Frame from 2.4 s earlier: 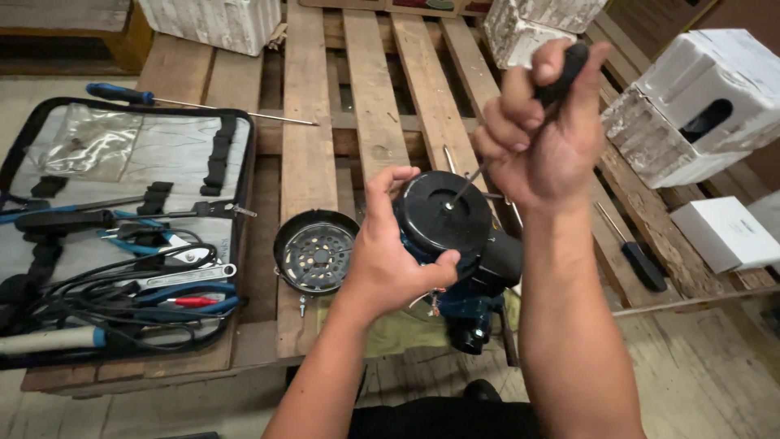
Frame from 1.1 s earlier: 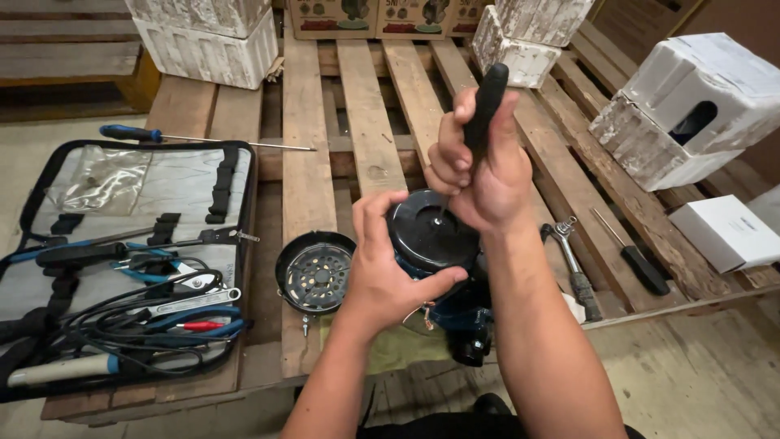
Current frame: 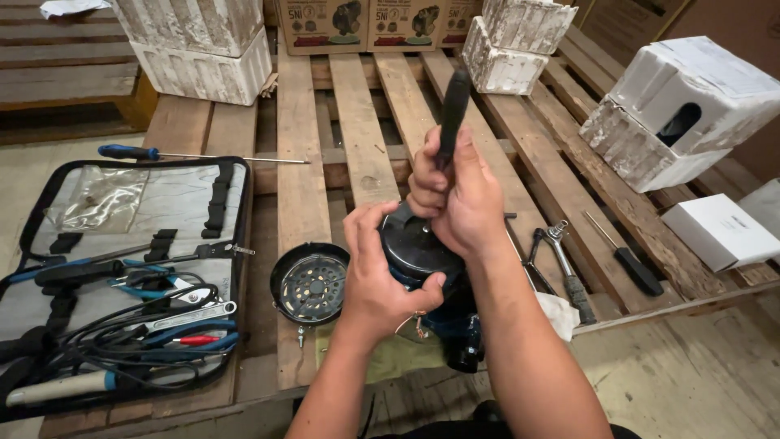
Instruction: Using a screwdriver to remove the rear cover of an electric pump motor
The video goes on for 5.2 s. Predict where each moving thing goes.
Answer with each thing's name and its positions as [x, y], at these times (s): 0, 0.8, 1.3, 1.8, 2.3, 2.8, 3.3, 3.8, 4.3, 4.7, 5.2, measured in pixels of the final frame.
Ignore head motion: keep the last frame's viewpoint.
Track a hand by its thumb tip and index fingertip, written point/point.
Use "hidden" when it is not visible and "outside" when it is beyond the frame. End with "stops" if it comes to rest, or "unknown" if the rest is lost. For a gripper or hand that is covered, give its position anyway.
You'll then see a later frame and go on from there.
long black-handled screwdriver: [445, 156] [445, 160] [432, 164] [445, 162] [452, 164] [457, 160] [455, 159] [471, 156] [467, 162] [576, 197] [612, 230]
small silver screw: [425, 228] [426, 229] [425, 228] [425, 228] [424, 228] [427, 227] [428, 229] [427, 228] [427, 234] [362, 286] [300, 336]
left hand: [441, 281]/[393, 205] [454, 286]/[393, 208] [437, 281]/[396, 209] [440, 284]/[412, 224] [439, 285]/[417, 226] [439, 285]/[419, 227] [440, 286]/[417, 228] [439, 286]/[419, 227] [421, 239]/[421, 225] [287, 258]/[299, 253] [304, 352]/[293, 358]
right hand: [468, 130]/[430, 147] [468, 139]/[432, 144] [452, 153]/[439, 148] [432, 173]/[434, 161] [449, 174]/[434, 173] [447, 186]/[443, 179] [446, 189]/[440, 177] [459, 181]/[452, 174] [449, 191]/[445, 181] [547, 225]/[547, 217] [590, 253]/[597, 247]

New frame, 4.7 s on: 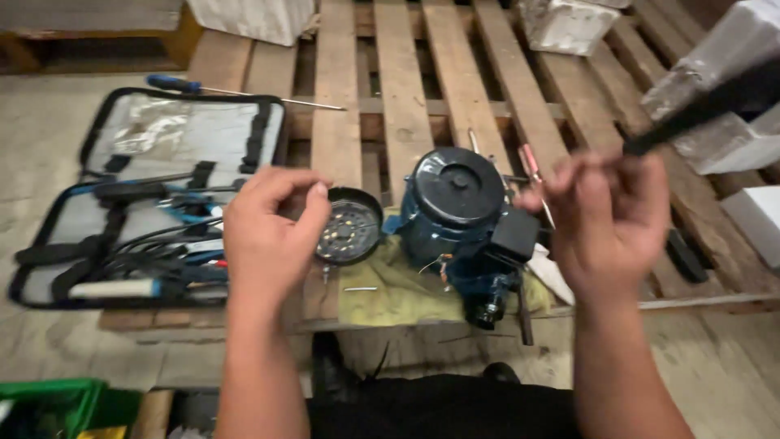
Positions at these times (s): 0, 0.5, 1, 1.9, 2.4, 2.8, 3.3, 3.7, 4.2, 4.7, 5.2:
long black-handled screwdriver: [631, 148] [664, 193] [636, 193] [646, 195] [638, 197] [635, 198] [668, 180] [653, 173] [631, 176] stops
small silver screw: [385, 235] [324, 280] [326, 275] stops
left hand: [317, 190]/[329, 187] [325, 289]/[314, 294] [335, 286]/[319, 291] stops
right hand: [592, 178]/[593, 169] [634, 215]/[643, 210] [613, 214]/[631, 216] [625, 218]/[628, 216] [619, 219]/[623, 217] [616, 219]/[622, 217] [633, 232]/[625, 206] [631, 229]/[615, 185] [626, 228]/[596, 200] stops

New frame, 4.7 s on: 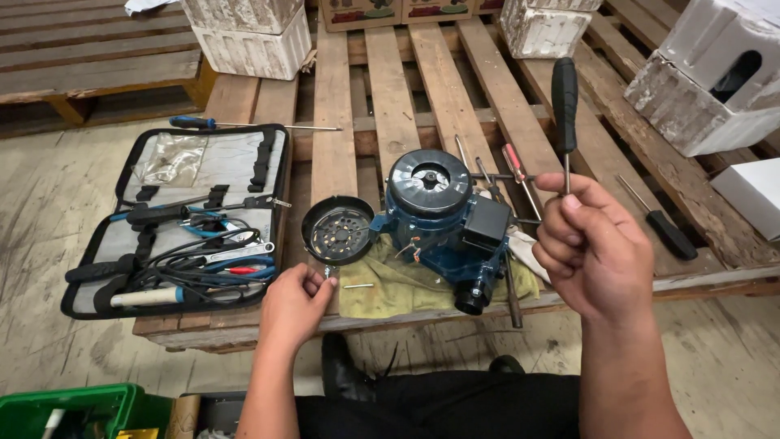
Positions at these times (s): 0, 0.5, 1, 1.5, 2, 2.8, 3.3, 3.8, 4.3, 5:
long black-handled screwdriver: [567, 156] [567, 156] [565, 157] [565, 157] [578, 157] [561, 167] [557, 167] [554, 169] [586, 173] [591, 184]
left hand: [333, 281]/[320, 294] [332, 280]/[320, 294] [333, 281]/[321, 294] [333, 280]/[320, 294] [331, 276]/[319, 292] [328, 265]/[316, 278] [330, 267]/[318, 279] [327, 264]/[319, 269] [327, 256]/[300, 222] [333, 259]/[295, 222]
right hand: [567, 202]/[541, 181] [568, 201]/[542, 183] [566, 201]/[540, 185] [563, 201]/[541, 186] [563, 197]/[555, 191] [546, 194]/[533, 188] [542, 194]/[529, 191] [542, 193]/[530, 196] [579, 172]/[568, 219] [561, 182]/[536, 199]

